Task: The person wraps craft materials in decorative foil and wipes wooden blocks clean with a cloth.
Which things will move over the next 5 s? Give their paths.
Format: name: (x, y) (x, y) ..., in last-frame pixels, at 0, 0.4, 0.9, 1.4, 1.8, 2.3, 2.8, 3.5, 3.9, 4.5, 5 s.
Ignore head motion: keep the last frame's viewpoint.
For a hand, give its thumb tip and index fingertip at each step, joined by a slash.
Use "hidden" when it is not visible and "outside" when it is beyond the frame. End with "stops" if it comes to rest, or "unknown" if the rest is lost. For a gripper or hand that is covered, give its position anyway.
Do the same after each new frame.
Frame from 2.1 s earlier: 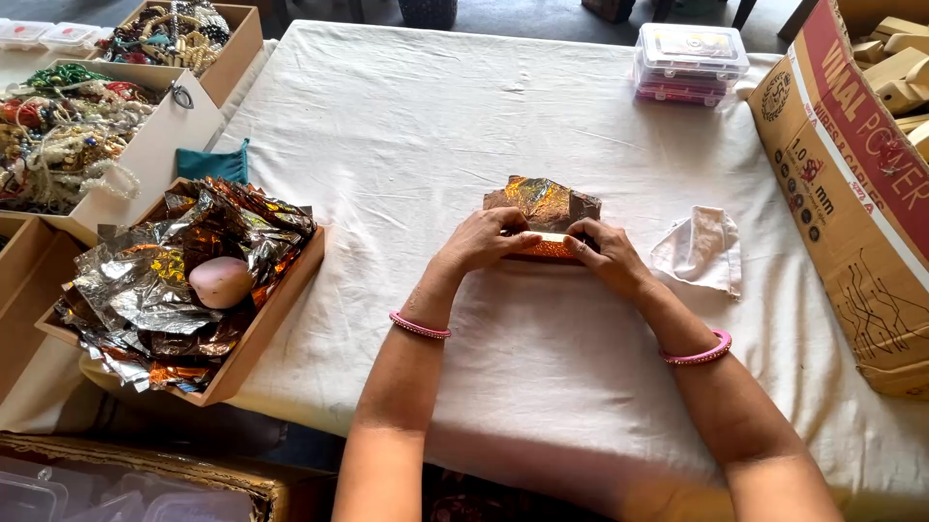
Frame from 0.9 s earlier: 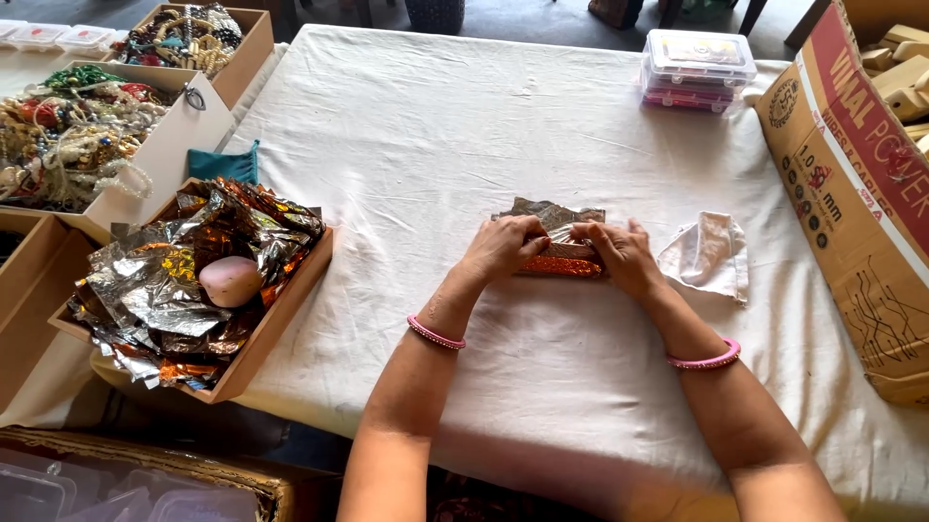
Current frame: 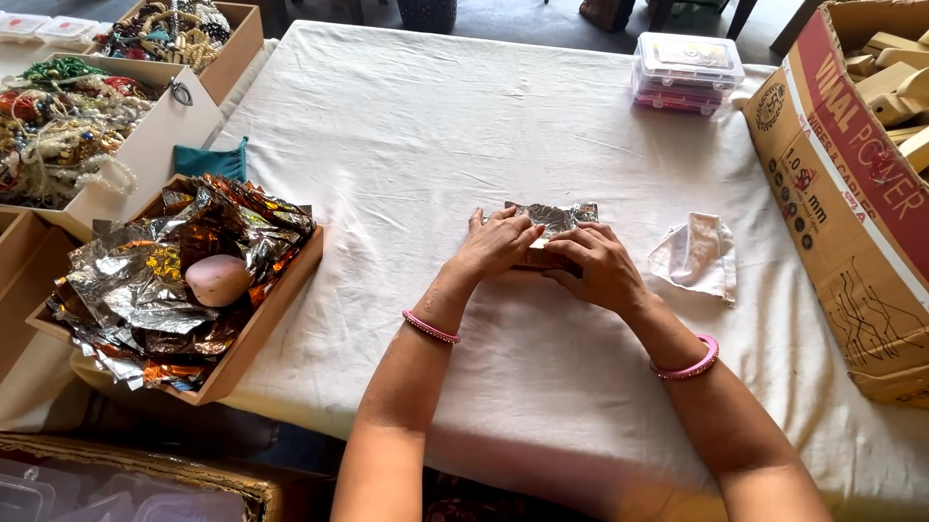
copper and silver foil wrap: (552, 236) (551, 238) (543, 252) (549, 258) (553, 254) (555, 239) (558, 242) (558, 248) (557, 247) stops
left hand: (538, 237)/(534, 236) (545, 284)/(536, 240) (541, 255)/(537, 247) (539, 235)/(527, 237) (538, 241)/(527, 239) (537, 249)/(552, 218) (549, 244)/(551, 232) (546, 255)/(549, 232) (549, 255)/(551, 228) (543, 251)/(551, 233) (544, 241)/(549, 229)
right hand: (546, 274)/(548, 246) (554, 270)/(554, 248) (560, 264)/(555, 249) (564, 247)/(558, 236) (561, 255)/(562, 228) (572, 252)/(569, 236) (570, 251)/(567, 234) (567, 262)/(569, 225) (566, 263)/(563, 228) (569, 253)/(562, 240) (565, 253)/(561, 235)

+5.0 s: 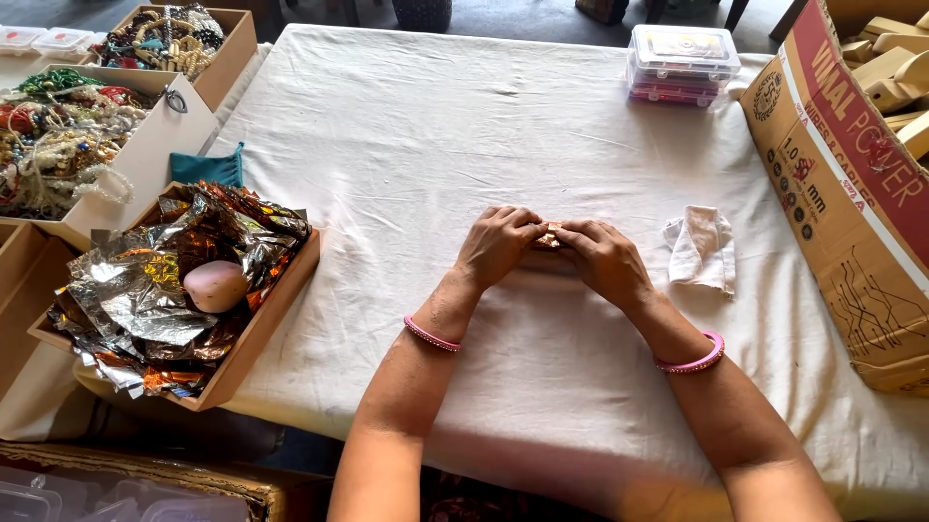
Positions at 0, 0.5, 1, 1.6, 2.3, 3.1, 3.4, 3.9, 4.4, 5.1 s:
copper and silver foil wrap: (549, 239) (557, 231) (561, 230) (558, 224) (565, 202) (536, 205) (554, 207) (629, 181) (656, 171) (581, 239)
clear plastic hinged box: hidden hidden hidden hidden hidden outside (358, 280) (533, 241) (565, 204) (577, 204)
left hand: (541, 236)/(546, 224) (532, 232)/(541, 220) (533, 227)/(540, 219) (540, 226)/(547, 209) (115, 315)/(79, 298) outside (367, 295)/(339, 279) (553, 238)/(540, 192) (542, 255)/(519, 180) (543, 246)/(505, 153)
right hand: (563, 248)/(558, 229) (570, 242)/(573, 225) (568, 243)/(577, 213) (558, 232)/(557, 213) (601, 220)/(599, 212) (578, 215)/(575, 212) (584, 215)/(585, 215) (644, 194)/(646, 185) (678, 187)/(680, 174) (614, 240)/(607, 225)

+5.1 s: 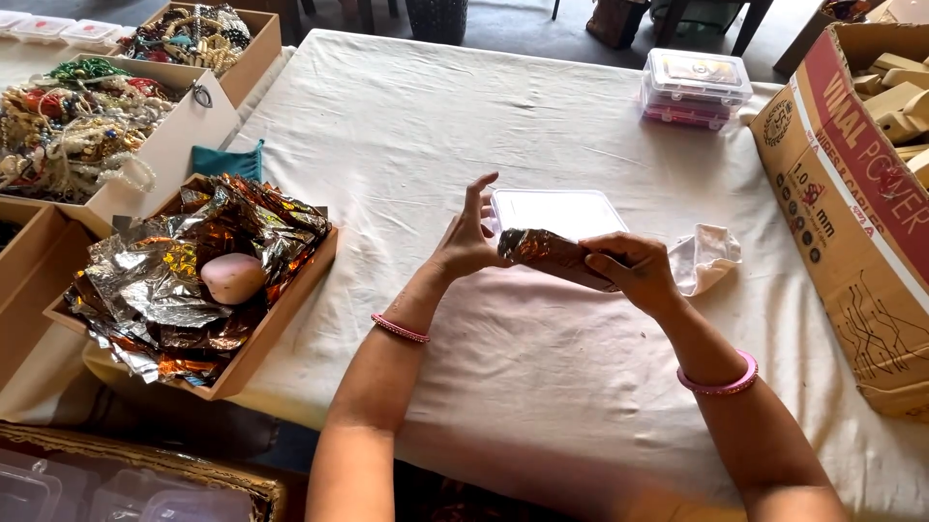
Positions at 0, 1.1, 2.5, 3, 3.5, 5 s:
copper and silver foil wrap: (559, 257) (566, 251) (576, 234) (578, 238) hidden hidden
clear plastic hinged box: (557, 223) (577, 250) (582, 249) (586, 249) (576, 251) (569, 126)
left hand: (524, 261)/(492, 171) (543, 268)/(536, 221) (534, 255)/(526, 261) (532, 258)/(519, 269) (535, 258)/(515, 258) (553, 323)/(560, 265)
right hand: (591, 259)/(584, 244) (577, 245)/(570, 236) (606, 242)/(614, 226) (612, 254)/(620, 238) (568, 291)/(603, 237) outside

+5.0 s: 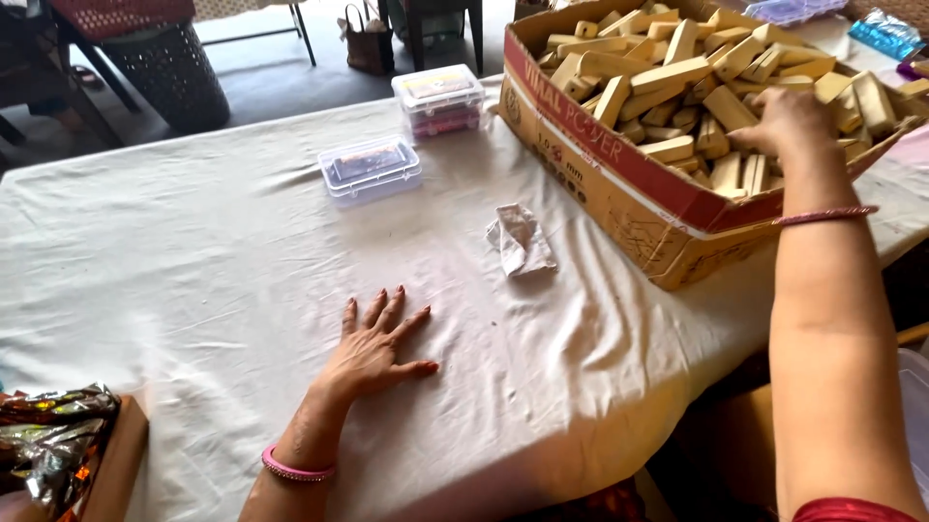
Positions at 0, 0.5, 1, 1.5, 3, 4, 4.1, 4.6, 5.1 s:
small white cloth: (520, 241) (520, 241) (520, 241) (520, 241) (350, 289) (376, 252) (373, 254) (371, 264) (361, 281)
light wooden block: hidden hidden (778, 99) (390, 301) (381, 252) (384, 282) (382, 283) (380, 285) (384, 255)
light wooden block: hidden hidden (863, 69) (396, 260) (437, 264) stops
left hand: (437, 369)/(426, 308) (439, 362)/(428, 297) (442, 335)/(429, 300) (372, 262)/(405, 264) (356, 247)/(368, 224) (340, 244)/(398, 250) (338, 241)/(392, 239) (336, 246)/(391, 241) (336, 245)/(385, 234)
right hand: (727, 135)/(762, 115) (737, 167)/(712, 120) (821, 112)/(812, 102) (408, 281)/(400, 272) (370, 312)/(352, 312) (387, 277)/(375, 266) (390, 276)/(380, 263) (395, 279)/(382, 272) (368, 309)/(357, 295)

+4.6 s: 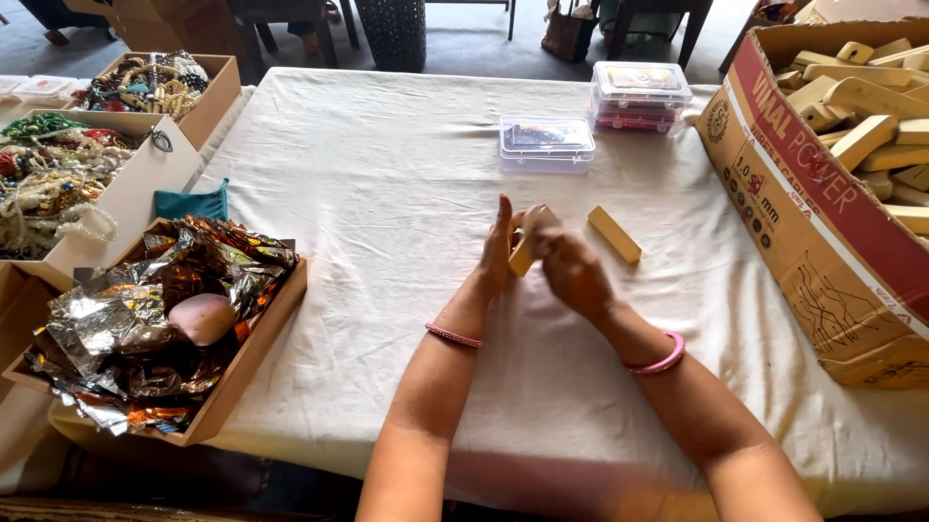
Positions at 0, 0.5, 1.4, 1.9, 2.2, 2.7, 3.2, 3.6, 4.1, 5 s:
small white cloth: (540, 222) (531, 235) (530, 231) (551, 208) (516, 232) (541, 211) (558, 199) (544, 208) (553, 203) (549, 212)
light wooden block: (525, 249) (540, 221) (533, 232) (525, 248) (522, 215) (519, 249) (530, 246) (517, 246) stops
left hand: (502, 200)/(544, 212) (505, 199)/(542, 203) (488, 209)/(536, 205) (489, 208)/(529, 201) (469, 206)/(517, 193) (480, 207)/(529, 196) (494, 212)/(539, 209) (480, 207)/(527, 203) (492, 211)/(533, 210) (494, 209)/(537, 215)
right hand: (550, 245)/(540, 234) (519, 265)/(515, 249) (529, 265)/(517, 249) (548, 245)/(526, 221) (530, 266)/(503, 255) (535, 250)/(522, 226) (561, 236)/(538, 215) (541, 254)/(523, 229) (564, 240)/(536, 220) (546, 248)/(530, 224)

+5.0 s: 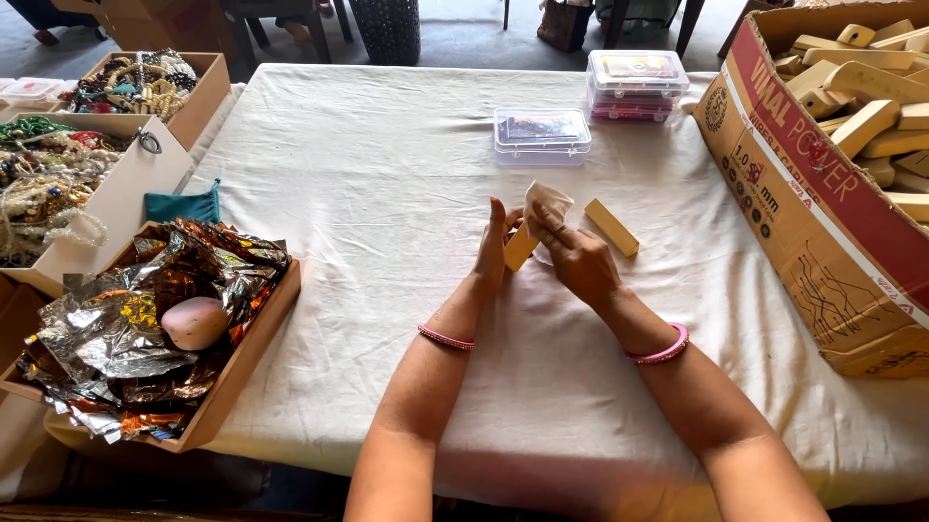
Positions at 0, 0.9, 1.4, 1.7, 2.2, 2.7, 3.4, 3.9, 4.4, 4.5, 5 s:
small white cloth: (547, 204) (537, 215) (528, 225) (540, 212) (527, 225) (513, 239) (525, 230) (520, 235) (535, 208) (558, 194) (563, 188)
light wooden block: (521, 244) (518, 248) (533, 208) (517, 248) (532, 207) (528, 213) (533, 206) (524, 207) (514, 239) (525, 235) (536, 241)
left hand: (492, 203)/(536, 208) (498, 203)/(533, 213) (488, 206)/(526, 207) (496, 204)/(533, 214) (488, 207)/(521, 230) (505, 207)/(518, 195) (486, 198)/(534, 207) (492, 202)/(518, 197) (485, 200)/(531, 214) (513, 203)/(538, 209) (531, 214)/(549, 227)
right hand: (546, 241)/(529, 218) (541, 249)/(523, 220) (526, 258)/(504, 248) (543, 238)/(521, 221) (531, 253)/(505, 241) (524, 269)/(500, 258) (533, 253)/(519, 245) (536, 255)/(517, 243) (534, 246)/(515, 233) (555, 225)/(536, 209) (561, 221)/(545, 200)

